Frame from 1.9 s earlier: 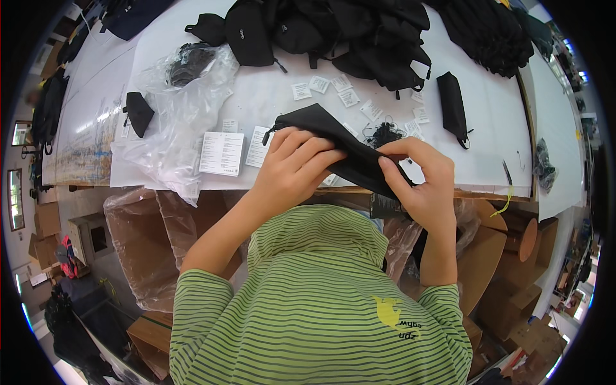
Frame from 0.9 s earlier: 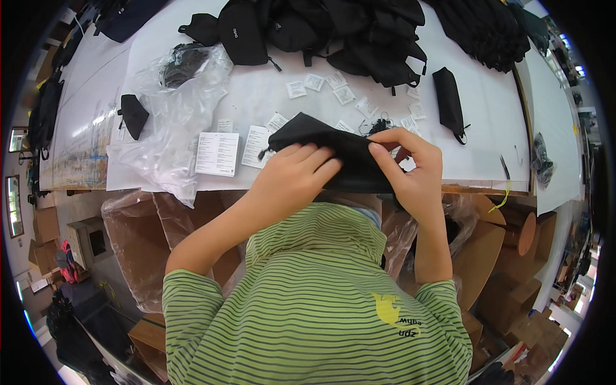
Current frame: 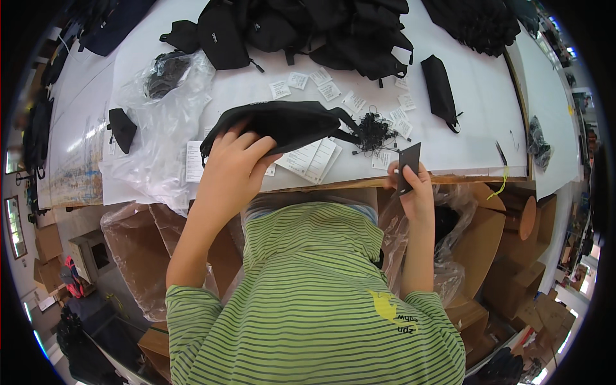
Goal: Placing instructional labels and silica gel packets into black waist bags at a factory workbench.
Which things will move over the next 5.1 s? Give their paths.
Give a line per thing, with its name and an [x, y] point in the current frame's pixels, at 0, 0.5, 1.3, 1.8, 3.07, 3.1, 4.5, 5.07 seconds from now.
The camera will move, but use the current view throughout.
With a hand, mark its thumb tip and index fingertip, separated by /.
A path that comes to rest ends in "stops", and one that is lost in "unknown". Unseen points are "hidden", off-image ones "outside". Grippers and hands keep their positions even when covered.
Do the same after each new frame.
black zippered pouch: [277, 125] [303, 190] [314, 218] [316, 220] [321, 203] [321, 201] [345, 186] [321, 160]
dark gray hang tag: [409, 167] [413, 132] [344, 154] [339, 159] hidden hidden hidden hidden
white silica gel packet: [263, 125] [263, 125] [263, 125] [263, 125] [255, 110] [257, 109] hidden hidden
left hand: [277, 157]/[272, 148] [298, 217]/[290, 210] [311, 241]/[300, 233] [310, 245]/[302, 233] [263, 120]/[250, 115] [265, 118]/[254, 114] [347, 196]/[343, 172] [323, 160]/[324, 147]
right hand: [401, 170]/[398, 161] [420, 137]/[408, 141] [353, 147]/[346, 172] [345, 154]/[343, 174] [345, 230]/[354, 220] [346, 228]/[356, 218] [395, 131]/[385, 115] [350, 194]/[353, 187]

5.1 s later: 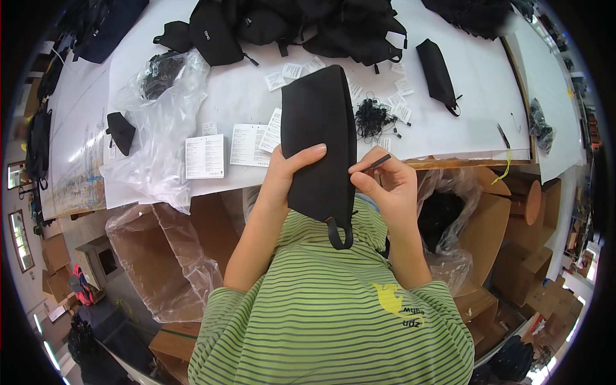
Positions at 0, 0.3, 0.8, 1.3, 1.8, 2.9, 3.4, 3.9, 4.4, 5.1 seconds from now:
black zippered pouch: [319, 146] [302, 138] [308, 141] [292, 130] [320, 126] [446, 70] [452, 73] stops
gray and white hang tag: [279, 132] [279, 132] [279, 132] [279, 132] [279, 132] [279, 132] [286, 131] [284, 131] [283, 132] [292, 145]
black tag string: hidden hidden hidden hidden hidden hidden hidden [368, 97] [350, 86] [316, 122]
left hand: [321, 147]/[322, 135] [301, 134]/[309, 124] [308, 138]/[313, 126] [284, 126]/[290, 117] [287, 138]/[265, 113] [290, 146]/[264, 119] [279, 137]/[268, 134] [272, 133]/[262, 134] [304, 134]/[275, 120] [304, 144]/[295, 130]
right hand: [350, 179]/[353, 172] [333, 203]/[336, 195] [346, 173]/[352, 166] [353, 171]/[364, 153] [359, 164]/[364, 147] [458, 86]/[458, 86] [385, 98]/[388, 95] [354, 95]/[359, 94] [348, 82]/[346, 88] [316, 126]/[318, 124]

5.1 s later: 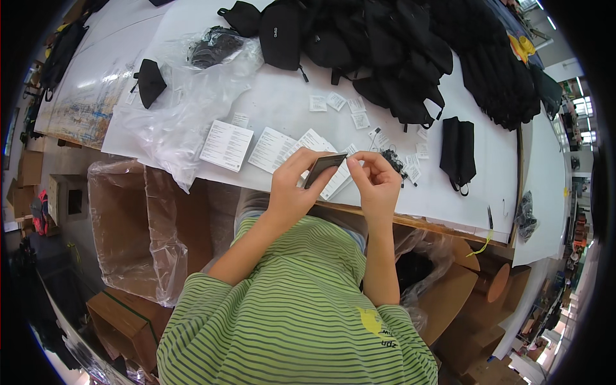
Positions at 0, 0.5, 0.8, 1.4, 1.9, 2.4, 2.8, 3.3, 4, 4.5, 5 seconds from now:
black zippered pouch: [280, 36] [280, 36] [280, 36] [280, 36] [286, 22] [340, 101] [340, 105] [351, 133] [356, 146] stops
gray and white hang tag: [324, 168] [332, 183] [339, 206] [338, 179] [358, 191] [365, 190] [357, 199] hidden hidden [338, 222] [349, 216]
black tag string: [350, 157] [355, 169] [355, 183] [356, 164] [361, 210] [366, 212] [370, 190] [348, 177] [360, 185] [357, 191] [346, 194]
left hand: [333, 171]/[331, 157] [340, 181]/[344, 169] [344, 180]/[347, 186] [361, 146]/[357, 148] [298, 48]/[285, 23] [307, 85]/[339, 81] [328, 155]/[343, 150] [340, 180]/[340, 173] [346, 184]/[346, 180] [354, 192]/[352, 187] [349, 194]/[347, 187]
right hand: [349, 160]/[351, 159] [356, 170]/[361, 166] [356, 185]/[361, 182] [353, 189]/[350, 189] [366, 197]/[363, 197] [373, 198]/[369, 198] [366, 200]/[363, 201] [350, 186]/[354, 180] [371, 189]/[367, 185] [359, 193]/[357, 187] [327, 215]/[330, 210]

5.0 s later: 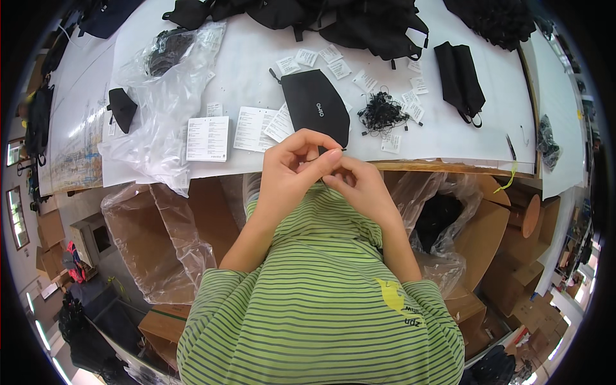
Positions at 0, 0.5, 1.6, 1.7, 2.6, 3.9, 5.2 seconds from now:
black zippered pouch: [316, 106] [316, 106] [316, 97] [323, 96] [328, 154] [298, 131] [327, 188]
gray and white hang tag: [344, 180] [354, 171] [366, 207] [355, 209] [360, 199] [338, 156] [425, 124]
black tag string: [339, 154] [348, 154] hidden hidden hidden hidden [399, 155]
left hand: [338, 155]/[335, 148] [341, 161]/[338, 156] [354, 198]/[353, 192] [349, 190]/[349, 180] [313, 161]/[329, 147] [278, 142]/[283, 126] [302, 203]/[288, 196]
right hand: [328, 181]/[330, 174] [354, 154]/[352, 150] [318, 124]/[323, 99] [334, 113]/[337, 95] [355, 140]/[347, 124] [354, 158]/[347, 156] [422, 123]/[416, 124]

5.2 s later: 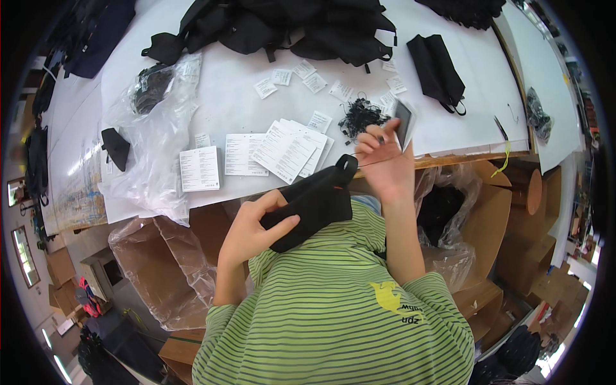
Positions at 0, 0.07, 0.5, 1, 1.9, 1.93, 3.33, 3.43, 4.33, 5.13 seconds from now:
black zippered pouch: [310, 205] [315, 207] [330, 224] [337, 227] [316, 231] [316, 228] [285, 142] [283, 144] [321, 192] [265, 152]
gray and white hang tag: [402, 125] [391, 119] [386, 115] [384, 125] hidden hidden hidden hidden hidden hidden
black tag string: [383, 160] [392, 156] [378, 165] [385, 181] hidden hidden hidden hidden hidden hidden
left hand: [294, 220]/[281, 215] [299, 224]/[285, 217] [313, 243]/[305, 233] [320, 243]/[313, 229] [278, 105]/[273, 95] [267, 93]/[259, 83] [304, 147]/[298, 134] [299, 145]/[293, 132] [336, 181]/[333, 156] [278, 137]/[283, 123]
right hand: [401, 124]/[395, 126] [394, 121]/[387, 129] [399, 106]/[381, 123] [388, 117]/[377, 129] [346, 238]/[351, 223] [346, 238]/[352, 223] [351, 146]/[351, 146] [362, 146]/[356, 150] [357, 116]/[358, 101] [321, 194]/[323, 189]

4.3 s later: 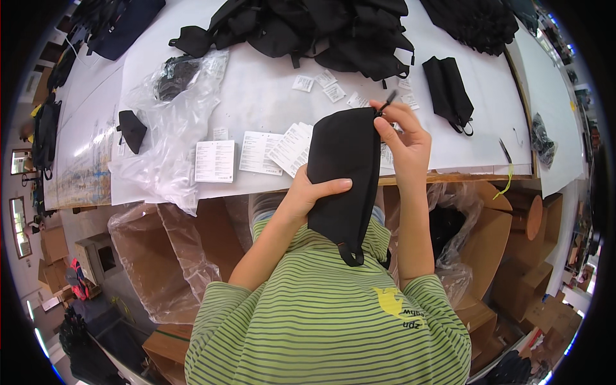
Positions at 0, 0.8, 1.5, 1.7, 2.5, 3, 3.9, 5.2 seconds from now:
black zippered pouch: [344, 176] [296, 137] [314, 138] [322, 138] [435, 94] [468, 93] [470, 88] [470, 88]
gray and white hang tag: hidden hidden hidden hidden [296, 145] [296, 145] [300, 158] [311, 161]
black tag string: hidden hidden hidden hidden hidden hidden [384, 98] [352, 144]
left hand: [349, 181]/[346, 160] [298, 135]/[302, 124] [319, 156]/[326, 140] [299, 156]/[285, 134] [285, 153]/[278, 134] [295, 162]/[275, 134] [307, 158]/[293, 143] [325, 164]/[315, 149]
right hand: [373, 122]/[375, 109] [334, 191]/[337, 186] [340, 172]/[358, 138] [358, 169]/[371, 147] [464, 118]/[467, 115] [475, 103]/[476, 110] [387, 95]/[384, 96] [359, 143]/[360, 145]

